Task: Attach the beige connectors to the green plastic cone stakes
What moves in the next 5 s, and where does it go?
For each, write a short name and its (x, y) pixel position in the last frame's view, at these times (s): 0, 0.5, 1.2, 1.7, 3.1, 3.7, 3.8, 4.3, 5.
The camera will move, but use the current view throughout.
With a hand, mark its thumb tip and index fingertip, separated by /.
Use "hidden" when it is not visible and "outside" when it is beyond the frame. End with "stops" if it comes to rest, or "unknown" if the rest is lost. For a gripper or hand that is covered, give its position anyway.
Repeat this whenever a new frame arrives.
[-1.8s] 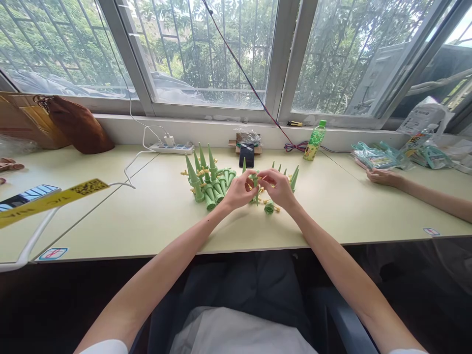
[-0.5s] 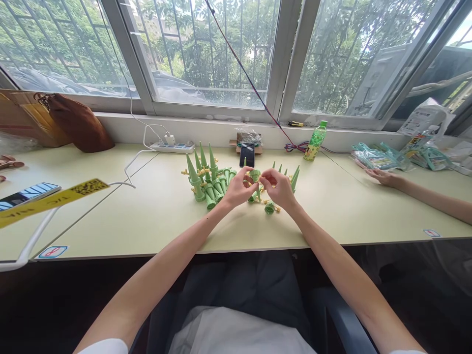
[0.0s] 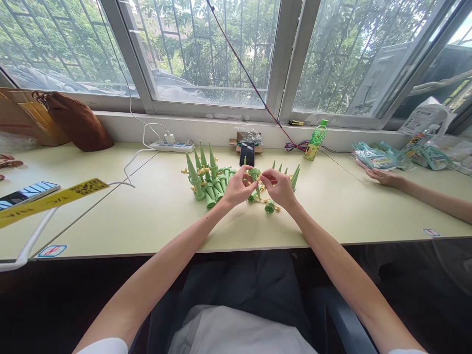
left hand: (258, 183)/(256, 171) (260, 184)/(257, 173) (260, 184)/(258, 173) (260, 185)/(257, 173) (260, 186)/(259, 175) (260, 187)/(260, 176) stops

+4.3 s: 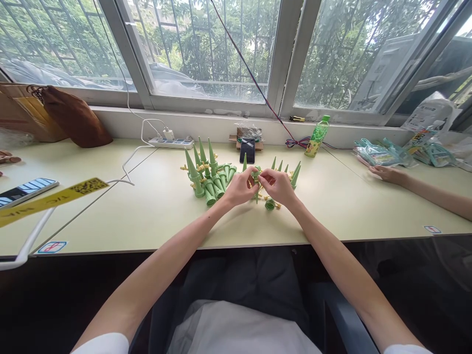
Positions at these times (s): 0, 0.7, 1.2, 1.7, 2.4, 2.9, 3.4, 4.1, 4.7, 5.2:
left hand: (259, 185)/(261, 175) (259, 185)/(261, 176) (259, 185)/(261, 176) (259, 185)/(261, 176) (259, 185)/(260, 177) (259, 185)/(261, 177) (258, 184)/(260, 176) (259, 183)/(254, 183) stops

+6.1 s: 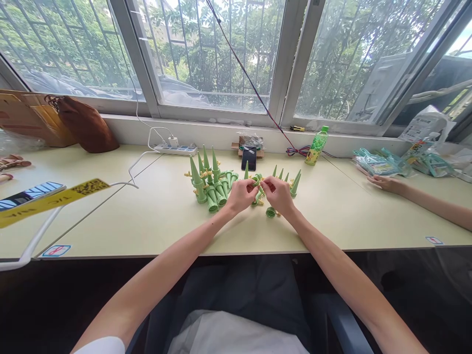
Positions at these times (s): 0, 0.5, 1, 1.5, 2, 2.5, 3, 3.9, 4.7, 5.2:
left hand: (260, 187)/(258, 193) (265, 189)/(260, 190) (262, 186)/(258, 187) (258, 182)/(254, 187) (258, 182)/(250, 190) (259, 177)/(252, 183) (261, 179)/(252, 183) (257, 175)/(247, 171) (260, 178)/(260, 180) (263, 183)/(258, 181)
right hand: (261, 183)/(263, 188) (262, 179)/(265, 186) (261, 179)/(262, 186) (258, 184)/(255, 186) (256, 187)/(256, 194) (256, 184)/(256, 174) (256, 185)/(257, 178) (255, 186)/(259, 172) (263, 179)/(262, 180) (264, 179)/(264, 184)

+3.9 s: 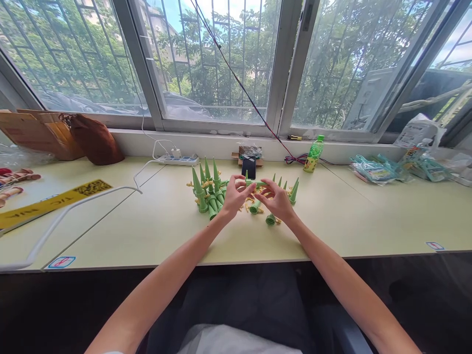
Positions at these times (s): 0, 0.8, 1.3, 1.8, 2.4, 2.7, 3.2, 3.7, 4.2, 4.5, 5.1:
green plastic cone stake with beige connector: (254, 184) (257, 181) (256, 182) (257, 183) (256, 184) (258, 182) (259, 183) (256, 188) (258, 192) (258, 190) (255, 186)
left hand: (257, 184)/(247, 180) (260, 186)/(260, 188) (263, 192)/(258, 189) (265, 192)/(260, 189) (260, 186)/(257, 191) (262, 190)/(260, 185) (261, 187)/(257, 182) (258, 183)/(255, 189) (260, 190)/(257, 185) (253, 180)/(252, 186) (254, 182)/(254, 190)
right hand: (255, 195)/(259, 181) (263, 188)/(263, 189) (264, 188)/(265, 192) (265, 186)/(266, 195) (261, 189)/(260, 191) (261, 188)/(263, 198) (263, 185)/(266, 195) (261, 190)/(262, 197) (262, 187)/(269, 197) (263, 186)/(265, 195) (262, 190)/(261, 194)

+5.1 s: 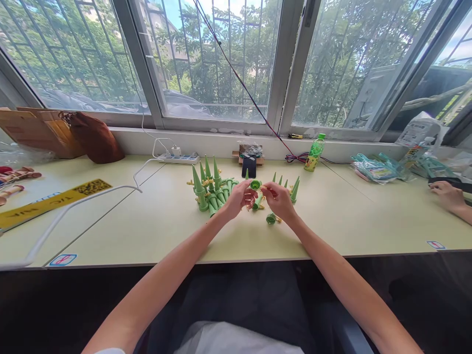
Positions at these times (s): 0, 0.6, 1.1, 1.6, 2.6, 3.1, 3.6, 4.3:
left hand: (254, 180)/(255, 188) (257, 186)/(258, 181) (250, 179)/(252, 188) (254, 184)/(254, 190) (254, 186)/(253, 191) (255, 186)/(254, 190) (262, 190)/(257, 183) (251, 175)/(254, 188)

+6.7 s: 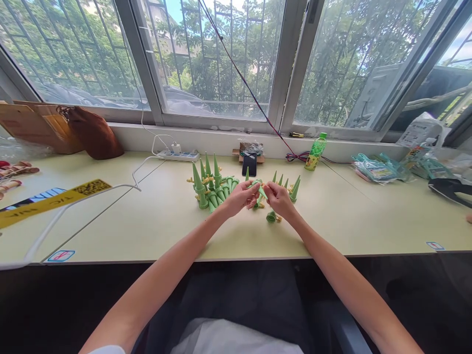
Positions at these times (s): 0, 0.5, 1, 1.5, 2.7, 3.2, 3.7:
left hand: (262, 183)/(260, 189) (265, 190)/(265, 183) (263, 191)/(265, 179) (254, 175)/(259, 184) (258, 180)/(257, 182) (258, 178)/(256, 190) (264, 187)/(259, 186)

